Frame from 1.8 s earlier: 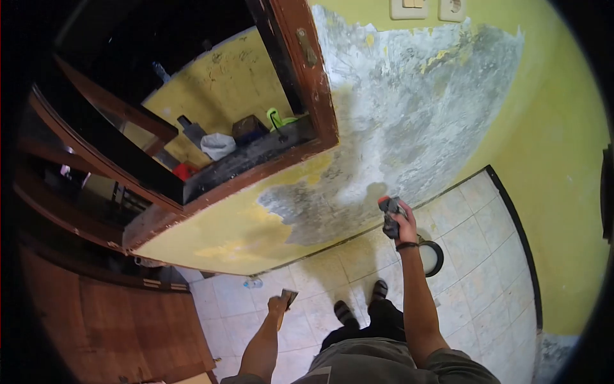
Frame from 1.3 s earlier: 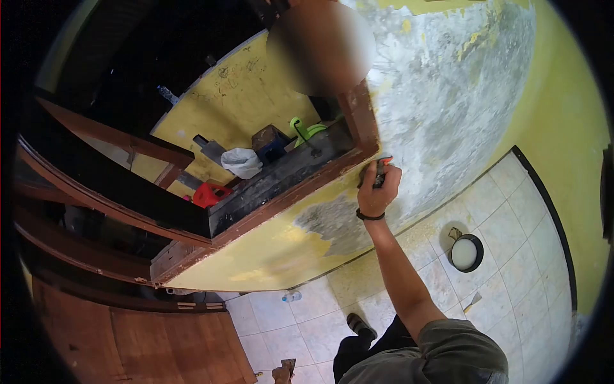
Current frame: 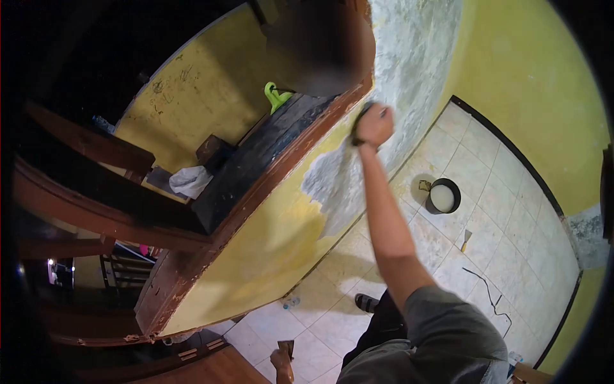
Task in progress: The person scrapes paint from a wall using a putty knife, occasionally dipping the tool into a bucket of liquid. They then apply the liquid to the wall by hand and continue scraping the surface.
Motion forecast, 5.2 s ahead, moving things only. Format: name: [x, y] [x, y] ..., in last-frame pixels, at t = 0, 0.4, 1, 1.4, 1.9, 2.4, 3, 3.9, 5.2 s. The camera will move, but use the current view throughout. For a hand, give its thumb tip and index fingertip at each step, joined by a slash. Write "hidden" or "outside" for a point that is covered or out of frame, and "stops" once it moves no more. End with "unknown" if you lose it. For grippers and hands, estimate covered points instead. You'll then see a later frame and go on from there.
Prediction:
metal putty knife with a dark blade: [286, 351] [296, 357] [302, 365] [318, 336] [371, 293] [395, 284] [392, 299] [399, 289] [360, 178]
gray and orange rag: [363, 120] [273, 228] [321, 189] [417, 249] [474, 245] [465, 214] [454, 208] [446, 211] [446, 211]
left hand: [287, 346]/[287, 354] [297, 350]/[296, 360] [300, 353]/[304, 364] [320, 327]/[318, 338] [376, 285]/[368, 296] [399, 278]/[392, 287] [395, 293]/[387, 304] [402, 284]/[396, 293] [354, 184]/[365, 187]
right hand: [377, 106]/[375, 115] [271, 228]/[275, 230] [332, 178]/[333, 184] [422, 236]/[418, 241] [482, 238]/[478, 243] [471, 216]/[472, 222] [458, 203]/[459, 210] [446, 237]/[450, 238] [367, 194]/[366, 186]

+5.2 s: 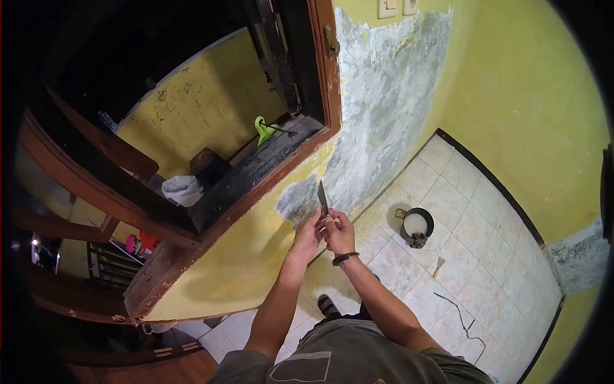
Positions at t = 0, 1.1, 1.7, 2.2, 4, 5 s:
metal putty knife with a dark blade: [323, 204] [426, 229] [414, 229] [419, 227] [326, 240] [312, 198]
left hand: [317, 208]/[327, 211] [326, 282]/[323, 288] [406, 226]/[404, 225] [410, 229]/[409, 229] [327, 249]/[329, 255] [315, 204]/[313, 216]
right hand: [327, 217]/[328, 211] [425, 231]/[424, 232] [412, 229]/[413, 231] [423, 225]/[424, 229] [418, 214]/[422, 207] [317, 198]/[315, 205]

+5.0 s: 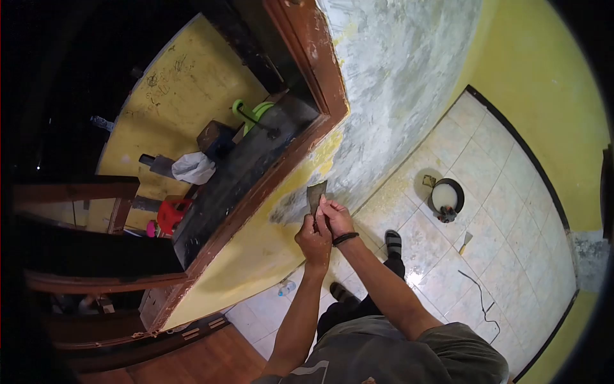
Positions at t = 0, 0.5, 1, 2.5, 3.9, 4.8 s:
metal putty knife with a dark blade: [317, 200] [324, 186] [310, 240] [326, 190] [346, 204] [384, 143]
left hand: [320, 211]/[319, 225] [324, 196]/[324, 208] [312, 251]/[316, 263] [329, 186]/[330, 205] [334, 198]/[345, 200] [375, 145]/[390, 146]
right hand: [324, 197]/[321, 206] [329, 184]/[328, 198] [452, 211]/[457, 214] [327, 199]/[332, 211] [374, 232]/[367, 216] [417, 150]/[418, 146]

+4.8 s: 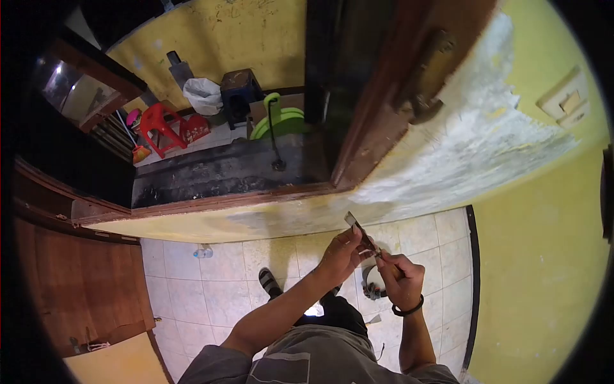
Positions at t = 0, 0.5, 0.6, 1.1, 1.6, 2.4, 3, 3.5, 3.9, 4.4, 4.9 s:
metal putty knife with a dark blade: [361, 233] [354, 219] [351, 222] [370, 230] [353, 215] [346, 219] [349, 223] [363, 227] [358, 232] [352, 219] [360, 231]
left hand: [353, 228]/[365, 238] [347, 216]/[357, 223] [344, 220]/[355, 226] [365, 227]/[375, 234] [349, 215]/[361, 223] [341, 217]/[349, 233] [345, 220]/[355, 235] [357, 222]/[367, 240] [353, 228]/[363, 243] [351, 223]/[359, 237] [357, 230]/[363, 245]
right hand: [380, 260]/[384, 257] [372, 243]/[376, 242] [368, 248]/[372, 246] [388, 254]/[391, 253] [376, 240]/[378, 237] [364, 242]/[369, 242] [368, 245]/[371, 249] [383, 251]/[387, 254] [378, 254]/[382, 259] stops

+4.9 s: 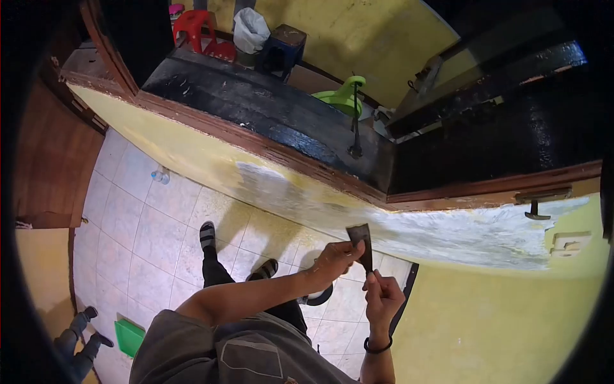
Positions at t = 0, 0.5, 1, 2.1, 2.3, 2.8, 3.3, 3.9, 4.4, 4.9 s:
metal putty knife with a dark blade: [364, 247] [344, 229] [341, 224] [283, 229] [260, 214] [245, 195] [256, 206] [252, 204] [252, 200] [233, 182]
left hand: [363, 245]/[359, 260] [344, 229]/[343, 247] [337, 221]/[337, 239] [277, 223]/[291, 242] [255, 209]/[271, 229] [245, 192]/[252, 212] [254, 200]/[260, 219] [251, 200]/[254, 217] [247, 194]/[250, 213] [230, 177]/[236, 195]
right hand: [368, 271]/[368, 276] [355, 261]/[358, 266] [351, 255]/[353, 261] [299, 263]/[304, 257] [275, 250]/[280, 248] [248, 224]/[253, 222] [259, 233]/[265, 228] [251, 234]/[258, 230] [259, 237]/[264, 235] [244, 211]/[248, 209]

